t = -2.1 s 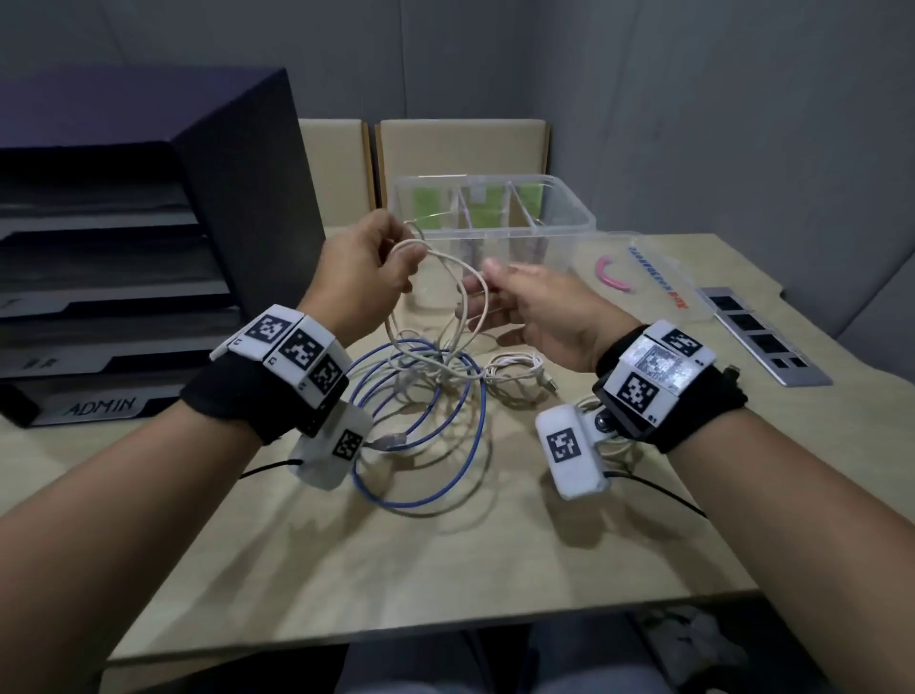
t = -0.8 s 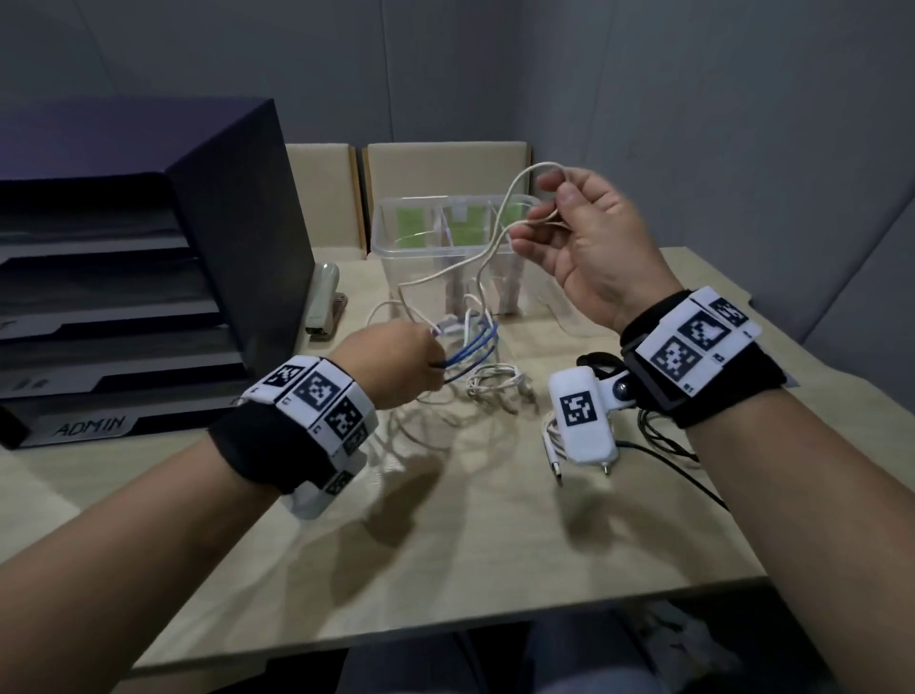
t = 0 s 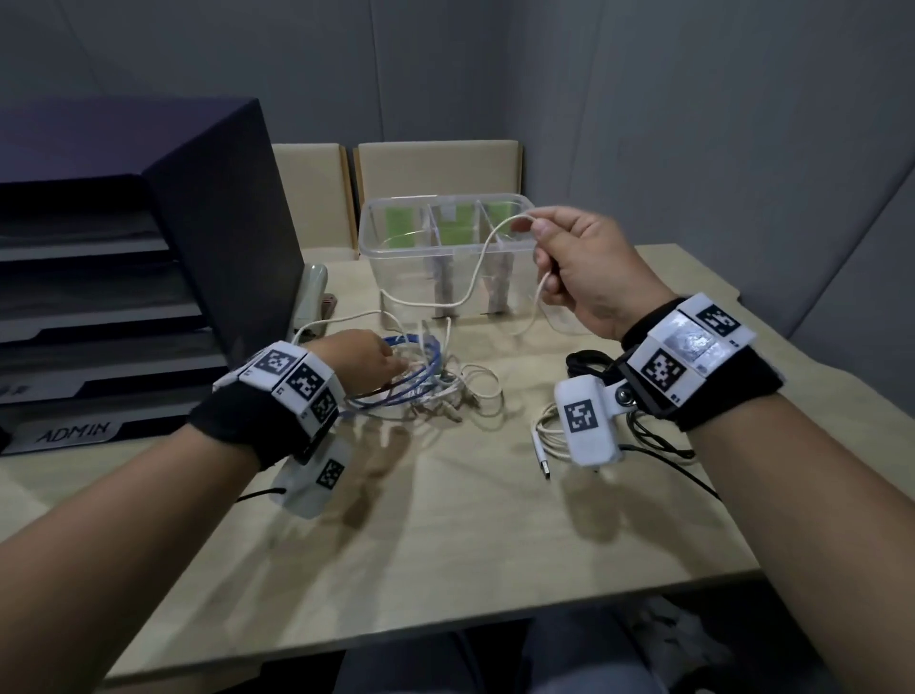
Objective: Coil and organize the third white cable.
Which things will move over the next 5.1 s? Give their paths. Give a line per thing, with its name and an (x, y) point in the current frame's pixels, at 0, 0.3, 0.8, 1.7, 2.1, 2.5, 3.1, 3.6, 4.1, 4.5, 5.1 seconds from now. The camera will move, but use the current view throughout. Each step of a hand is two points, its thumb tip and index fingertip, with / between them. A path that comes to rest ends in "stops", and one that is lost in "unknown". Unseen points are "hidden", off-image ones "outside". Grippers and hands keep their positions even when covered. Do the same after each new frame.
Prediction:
white USB cable: (475, 272) (473, 267) (467, 214) (509, 274) (519, 298) (463, 303) (478, 271) (434, 278) (451, 267) (493, 198) (499, 234)
blue network cable: (403, 375) (403, 380) (403, 380) (403, 380) (403, 380) (403, 380) (404, 422) (389, 407) (410, 417) (377, 435) (409, 436)
left hand: (412, 358)/(386, 381) (447, 309)/(415, 265) (395, 207)/(415, 228) (439, 308)/(441, 320) (471, 385)/(482, 377) (433, 262)/(433, 266) (391, 363)/(401, 371) (404, 257)/(405, 258) (413, 353)/(412, 345) (339, 363)/(337, 368) (457, 321)/(471, 326)
right hand: (536, 224)/(511, 227) (523, 230)/(510, 249) (502, 290)/(498, 306) (545, 260)/(546, 300) (548, 244)/(542, 231) (486, 311)/(468, 318) (539, 221)/(513, 229) (449, 269)/(440, 300) (472, 238)/(476, 274) (537, 158)/(524, 200) (526, 189)/(512, 214)

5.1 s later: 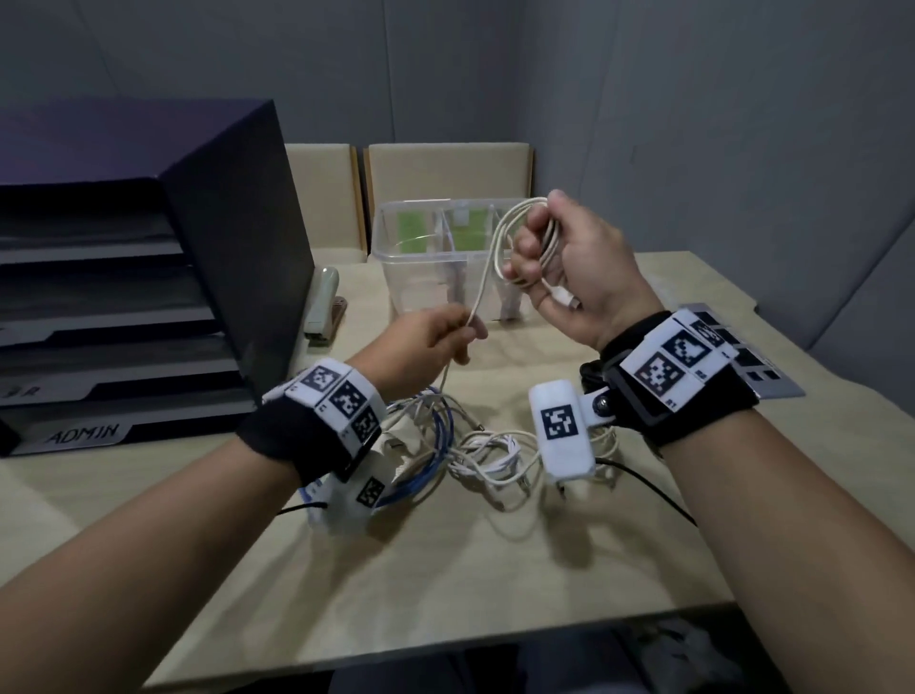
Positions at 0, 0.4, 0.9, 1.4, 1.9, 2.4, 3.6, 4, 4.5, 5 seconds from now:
white USB cable: (518, 243) (522, 296) (454, 295) (485, 244) (493, 238) (548, 234) (482, 293) (489, 289) (501, 287) (491, 307)
blue network cable: (422, 446) (409, 455) (420, 411) (403, 434) (428, 443) stops
left hand: (472, 330)/(486, 336) (440, 357)/(436, 366) (441, 302)/(432, 296) (398, 345)/(406, 352) (451, 278)/(446, 259) (470, 375)/(490, 375) (471, 251)/(468, 294) (463, 296)/(459, 313) (480, 353)/(462, 298) (470, 279)/(491, 291)
right hand: (547, 198)/(533, 223) (544, 224)/(520, 238) (464, 291)/(470, 330) (515, 229)/(500, 258) (521, 203)/(514, 241) (583, 178)/(553, 187) (487, 282)/(479, 293) (509, 276)/(499, 282) (520, 275)/(511, 288) (503, 292)/(493, 298)

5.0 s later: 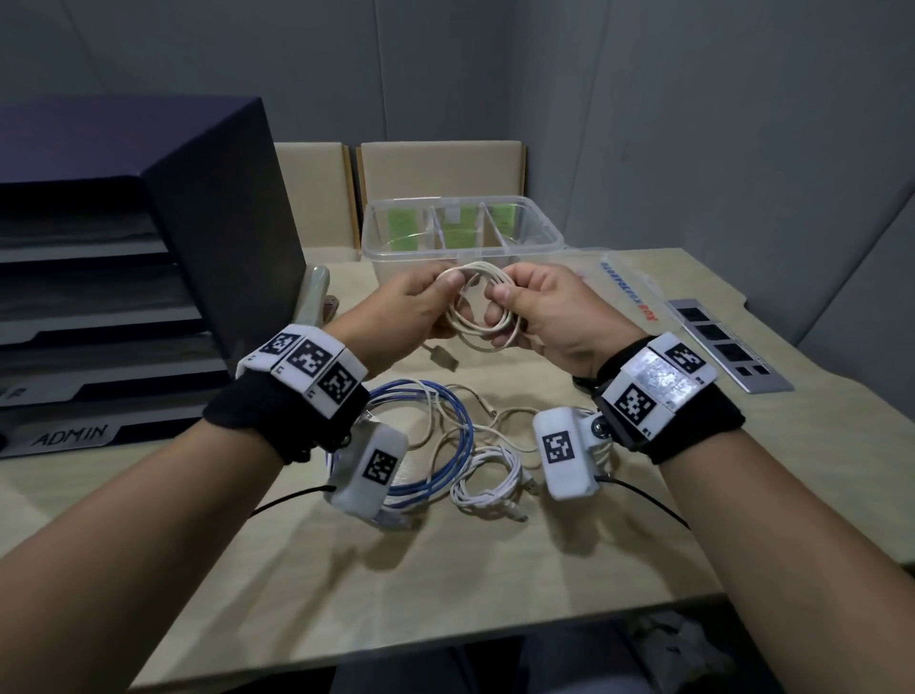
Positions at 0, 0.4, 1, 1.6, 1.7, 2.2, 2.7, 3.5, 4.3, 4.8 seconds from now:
white USB cable: (480, 303) (475, 303) (469, 328) (473, 306) (479, 309) (478, 298) (464, 288) (459, 297) (464, 303) (462, 309)
left hand: (459, 275)/(480, 287) (463, 246)/(459, 283) (467, 291)/(462, 330) (456, 266)/(466, 310) (466, 266)/(470, 312) (457, 244)/(460, 295) (445, 233)/(456, 285) (440, 243)/(456, 271) (458, 245)/(466, 269) (459, 254)/(457, 281)
right hand: (492, 289)/(482, 295) (485, 302)/(478, 302) (555, 262)/(548, 260) (491, 318)/(510, 292) (488, 323)/(512, 297) (519, 307)/(508, 287) (483, 315)/(487, 286) (521, 275)/(516, 281) (488, 331)/(476, 329) (488, 306)/(486, 295)

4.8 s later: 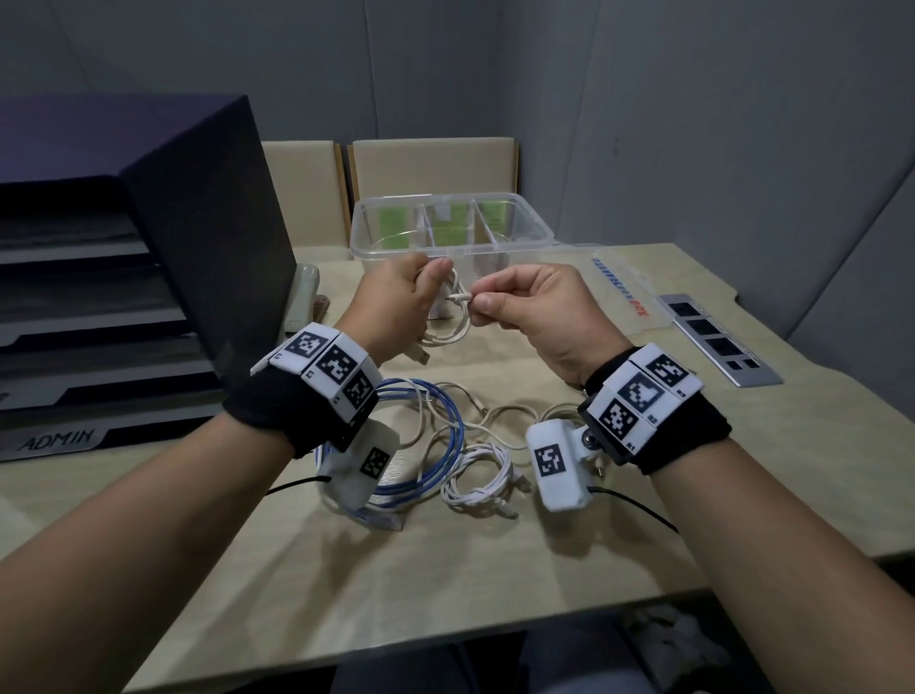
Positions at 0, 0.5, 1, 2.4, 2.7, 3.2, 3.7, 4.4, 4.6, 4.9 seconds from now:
white USB cable: (449, 308) (464, 304) (458, 296) (463, 283) (471, 274) (465, 278) (486, 280) (480, 253) (480, 247) (471, 258)
left hand: (445, 253)/(444, 280) (466, 245)/(469, 278) (453, 233)/(456, 259) (421, 269)/(418, 272) (444, 261)/(466, 279) (476, 324)/(473, 297) (436, 320)/(427, 307) (452, 283)/(465, 279) (476, 272)/(481, 273) (467, 266)/(476, 269)
right hand: (476, 304)/(473, 294) (470, 313)/(494, 282) (470, 292)/(452, 294) (486, 290)/(479, 300) (490, 285)/(484, 295) (481, 280)/(478, 289) (511, 271)/(508, 282) (500, 258)/(493, 264) (494, 261)/(486, 268) (486, 274)/(485, 278)

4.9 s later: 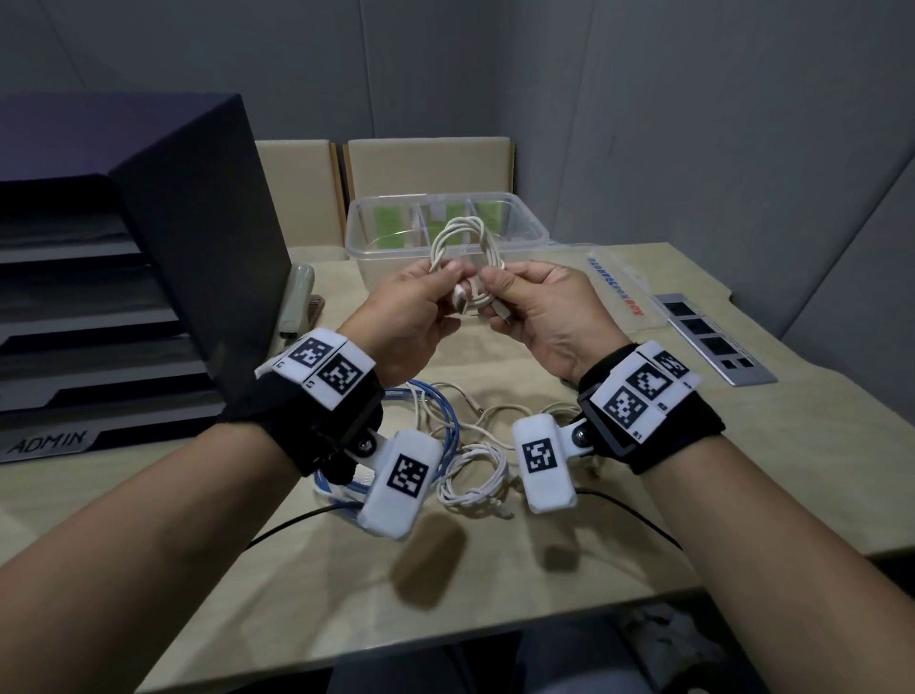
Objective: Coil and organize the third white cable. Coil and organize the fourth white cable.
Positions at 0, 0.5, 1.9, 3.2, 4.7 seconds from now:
white USB cable: (466, 258) (462, 261) (521, 373) stops
white cable: (466, 412) (466, 412) (416, 365) (444, 297) (366, 387)
blue network cable: (407, 436) (407, 436) (404, 384) (367, 412) (358, 348)
left hand: (462, 266)/(471, 269) (467, 274)/(441, 276) (402, 307)/(400, 313) (423, 361)/(430, 374) (372, 366)/(353, 377)
right hand: (481, 273)/(480, 278) (477, 284)/(473, 281) (529, 343)/(515, 311) (509, 220)/(507, 244) (394, 355)/(395, 367)

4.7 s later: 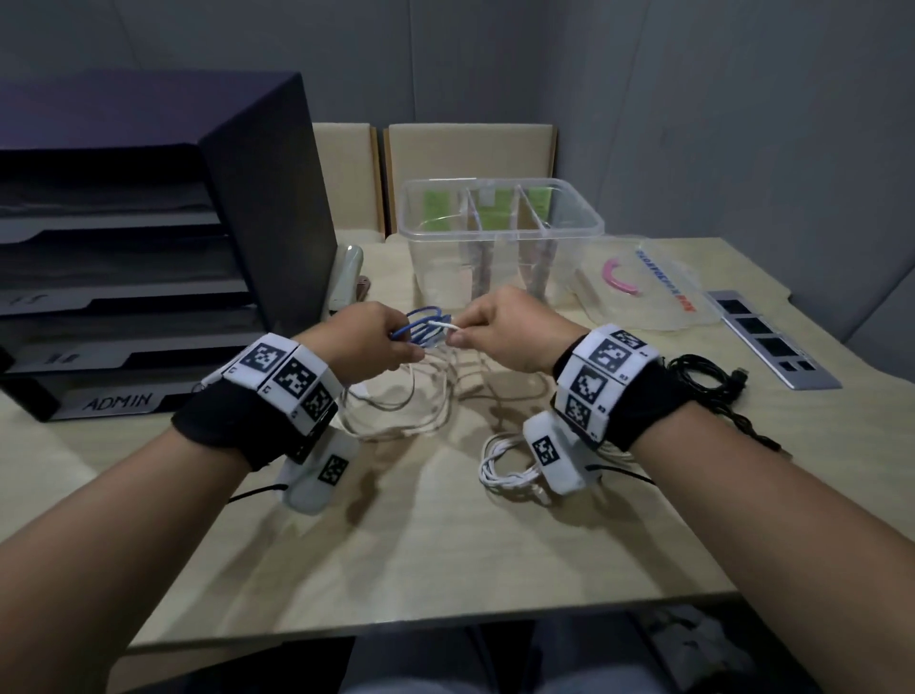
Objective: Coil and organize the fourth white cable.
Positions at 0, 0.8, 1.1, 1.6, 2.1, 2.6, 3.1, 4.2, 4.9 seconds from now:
white cable: (429, 365) (459, 251) (471, 248) (496, 259) (536, 202) (539, 249) (551, 316) (543, 318) (531, 243)
blue network cable: (420, 326) (407, 377) (446, 388) stops
left hand: (425, 347)/(406, 356) (426, 354)/(419, 335) (427, 204)/(416, 202) (465, 214)/(470, 237) (468, 338)/(500, 330) (441, 325)/(463, 335) (477, 335)/(470, 342) (485, 367)/(464, 373) (467, 312)/(471, 307)
right hand: (449, 337)/(449, 348) (525, 247)/(495, 249) (520, 264)/(527, 252) (582, 223)/(594, 263) (621, 187)/(623, 175) (639, 218)/(640, 208) (601, 230)/(578, 221) (547, 237)/(523, 251) (565, 197)/(562, 236)

